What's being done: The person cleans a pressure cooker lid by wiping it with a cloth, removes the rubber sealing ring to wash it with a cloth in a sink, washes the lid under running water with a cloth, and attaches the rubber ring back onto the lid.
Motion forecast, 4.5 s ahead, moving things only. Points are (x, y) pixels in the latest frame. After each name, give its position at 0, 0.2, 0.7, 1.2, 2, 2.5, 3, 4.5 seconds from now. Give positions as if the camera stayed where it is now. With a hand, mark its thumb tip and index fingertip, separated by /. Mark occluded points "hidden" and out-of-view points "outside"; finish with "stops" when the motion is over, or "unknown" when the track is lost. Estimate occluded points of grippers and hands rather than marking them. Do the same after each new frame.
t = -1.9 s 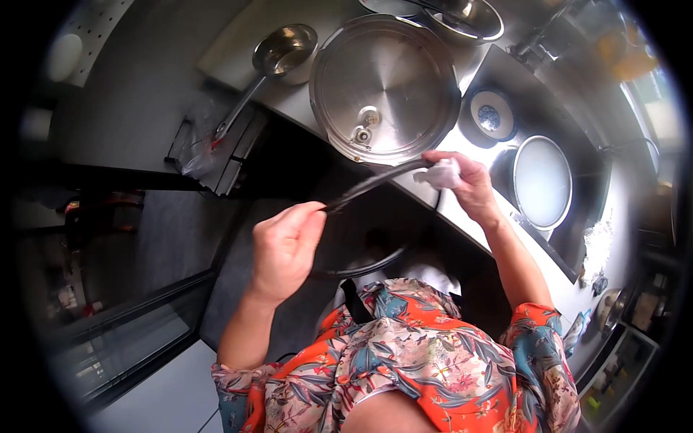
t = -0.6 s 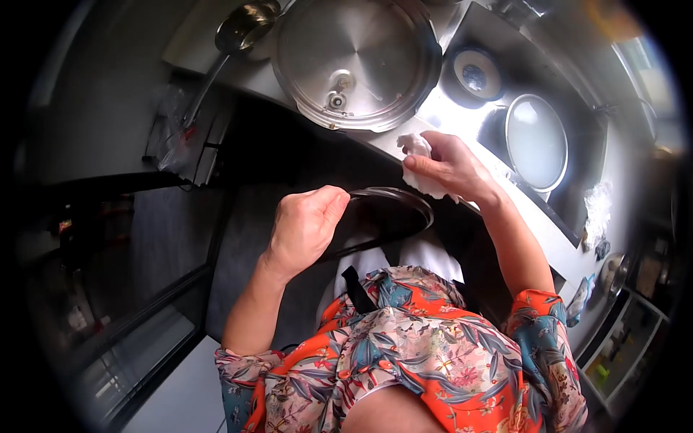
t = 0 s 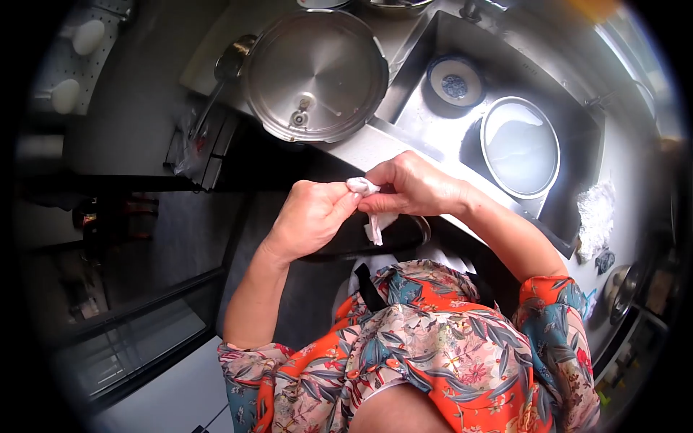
black rubber sealing ring: (363, 227) (353, 223) (348, 156) (455, 80) (474, 151) (469, 146) (495, 135) (456, 138)
small white cloth: (371, 206) (397, 201) (455, 180) (404, 169) (395, 164) stops
left hand: (361, 193)/(359, 202) (338, 176)/(333, 199) (269, 109)/(284, 133) (428, 31)/(434, 50) (470, 113)/(464, 117) (458, 110)/(453, 112) (496, 93)/(492, 90) (434, 90)/(426, 98)
right hand: (366, 205)/(373, 199) (393, 201)/(404, 193) (442, 194)/(441, 195) (396, 180)/(400, 175) (477, 119)/(477, 106) (498, 134)/(497, 138) (502, 95)/(504, 97) (493, 148)/(491, 149)

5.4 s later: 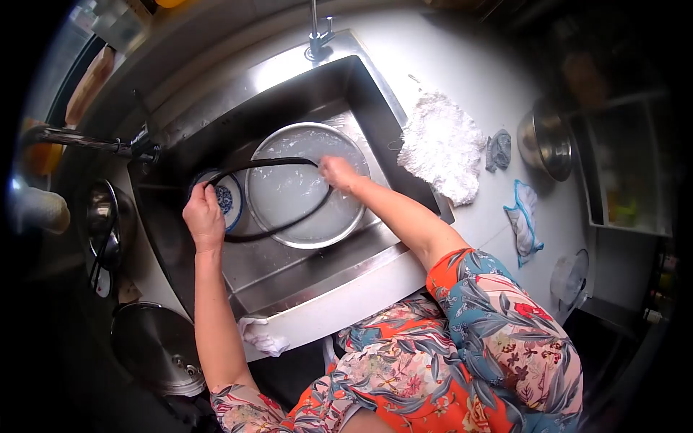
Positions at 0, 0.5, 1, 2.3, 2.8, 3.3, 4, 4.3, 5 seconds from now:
black rubber sealing ring: (269, 199) (266, 197) (253, 198) (262, 263) (249, 264) (249, 269) (221, 248) (234, 255) (236, 256)
grey scrubbing cloth: (498, 149) (498, 149) (498, 149) (237, 221) (240, 230) (300, 198) (168, 202) (250, 160) (198, 206)
left hand: (212, 184)/(213, 181) (223, 186)/(200, 170) (192, 184)/(194, 186) (242, 218)/(238, 216) (215, 232)/(217, 241) (167, 252)/(179, 263) (172, 216)/(164, 199) (156, 257)/(154, 244) (194, 227)/(192, 219)
right hand: (319, 170)/(321, 168) (269, 145)/(261, 141) (299, 152)/(300, 153) (255, 217)/(237, 204) (244, 218)/(232, 209) (304, 197)/(296, 186) (182, 198)/(159, 191) (260, 161)/(246, 149) (209, 210)/(188, 204)

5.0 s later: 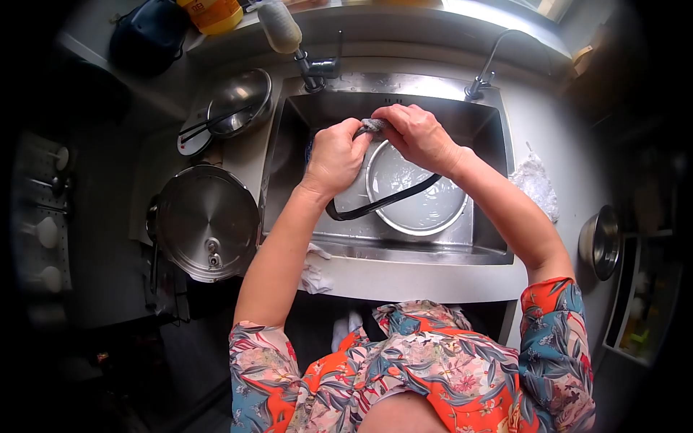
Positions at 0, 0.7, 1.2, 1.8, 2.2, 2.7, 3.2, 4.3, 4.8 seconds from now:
black rubber sealing ring: (381, 173) (341, 189) (334, 173) (378, 160) (412, 162) (424, 162) (397, 175) (406, 339) (411, 348)
grey scrubbing cloth: (371, 127) (410, 187) (435, 199) (469, 209) (529, 175) stops
white cloth with blue trim: (563, 288) (563, 288) (563, 288) (563, 288) (563, 288) (556, 303) (556, 297) (498, 325) (478, 348)
left hand: (368, 133)/(365, 130) (289, 152)/(298, 164) (288, 142)/(300, 154) (330, 126)/(341, 137) (368, 120)/(378, 132) (393, 120)/(396, 137) (378, 143)/(373, 144) (467, 310)/(448, 310) (428, 325)/(407, 319)
right hand: (386, 131)/(378, 117) (415, 179)/(405, 181) (454, 187)/(430, 184) (493, 200)/(476, 194) (557, 202)/(569, 193) (559, 297)/(564, 298) (577, 291)/(575, 289) (460, 302)/(476, 276) (464, 327)/(460, 308)

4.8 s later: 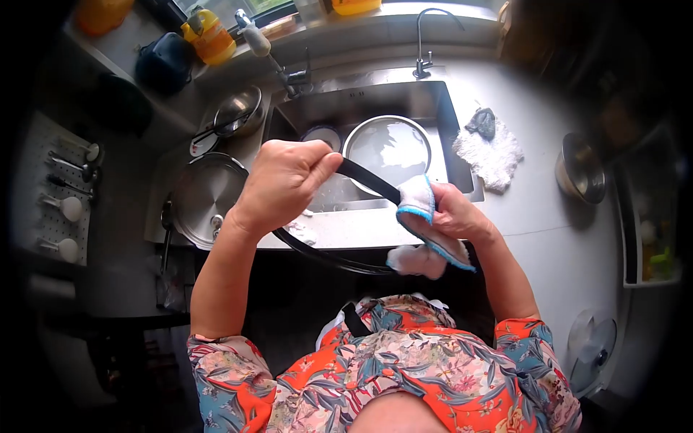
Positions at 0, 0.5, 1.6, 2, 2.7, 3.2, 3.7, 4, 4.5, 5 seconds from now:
black rubber sealing ring: (352, 220) (346, 243) (357, 246) (322, 237) (326, 258) (321, 269) (331, 273) (345, 254) (452, 235) (529, 218)
white cloth with blue trim: (424, 225) (407, 224) (370, 208) (408, 226) (365, 236) (385, 252) (398, 253) (425, 250) (525, 272) (555, 297)
left hand: (337, 158)/(326, 164) (334, 213)/(342, 200) (352, 215)/(346, 211) (268, 199)/(270, 205) (319, 227)/(321, 219) (279, 219)/(283, 234) (290, 235)/(292, 253) (316, 229)/(317, 248) (414, 189)/(411, 212) (511, 203)/(508, 204)
right hand: (410, 214)/(404, 200) (392, 214)/(396, 208) (369, 214)/(375, 204) (405, 223)/(405, 223) (347, 226)/(353, 236) (376, 248)/(377, 254) (396, 235)/(387, 242) (451, 228)/(427, 226) (580, 264)/(551, 239) (581, 298)/(585, 296)

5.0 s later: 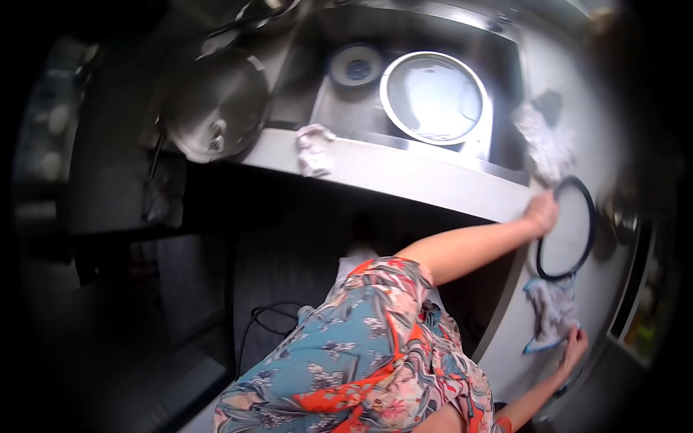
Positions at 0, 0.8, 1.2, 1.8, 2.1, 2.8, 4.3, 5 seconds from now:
black rubber sealing ring: (565, 228) (465, 211) stops
small white cloth: (315, 149) (295, 146) (252, 109) (259, 122) (238, 148) (242, 136) (262, 123) (185, 104)
left hand: (555, 204)/(550, 202) (170, 151)/(168, 148) (186, 141)/(185, 130) (184, 147)/(180, 131) (181, 144)/(176, 129) (180, 142)/(176, 126) (181, 143)/(177, 125) (188, 148)/(182, 128)
right hand: (572, 327)/(575, 326) (292, 154)/(286, 138) (243, 100)/(247, 94) (252, 109)/(256, 108) (230, 142)/(240, 136) (230, 134)/(233, 128) (250, 121)/(261, 113) (177, 103)/(179, 98)

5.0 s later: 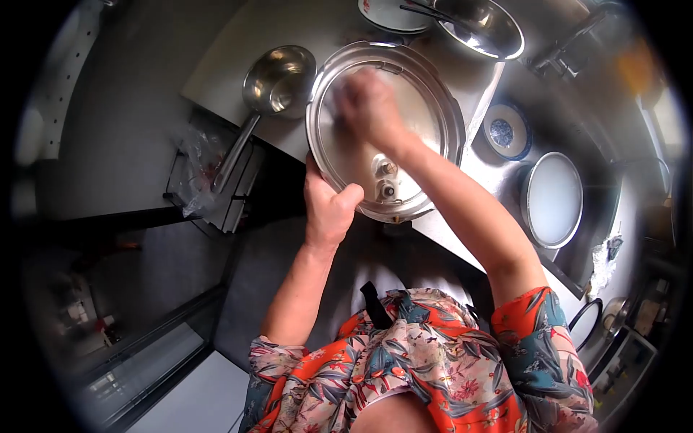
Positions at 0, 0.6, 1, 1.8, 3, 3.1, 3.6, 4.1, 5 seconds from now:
small white cloth: (342, 101) (355, 92) (407, 146) hidden (421, 89) (433, 95) (500, 113) (466, 141) (458, 129)
steel pressure cooker lid: (384, 132) (383, 132) (382, 133) (482, 131) (461, 118) (459, 120) (447, 114) (445, 105) (439, 111)
chrome faucet handle: hidden hidden hidden (515, 13) (495, 8) stops
left hand: (353, 186)/(338, 141) (354, 183)/(335, 141) (355, 185)/(336, 136) (424, 153)/(429, 112) (409, 142)/(413, 102) (404, 142)/(411, 99) (400, 135)/(406, 99) (395, 126)/(403, 80) (387, 131)/(394, 96)
right hand: (338, 96)/(340, 88) (352, 89)/(354, 85) (406, 141)/(411, 140) (552, 22)/(552, 21) (400, 108)/(399, 98) (397, 122)/(397, 111) (480, 135)/(479, 138) (445, 169)/(446, 167) (463, 135)/(466, 129)

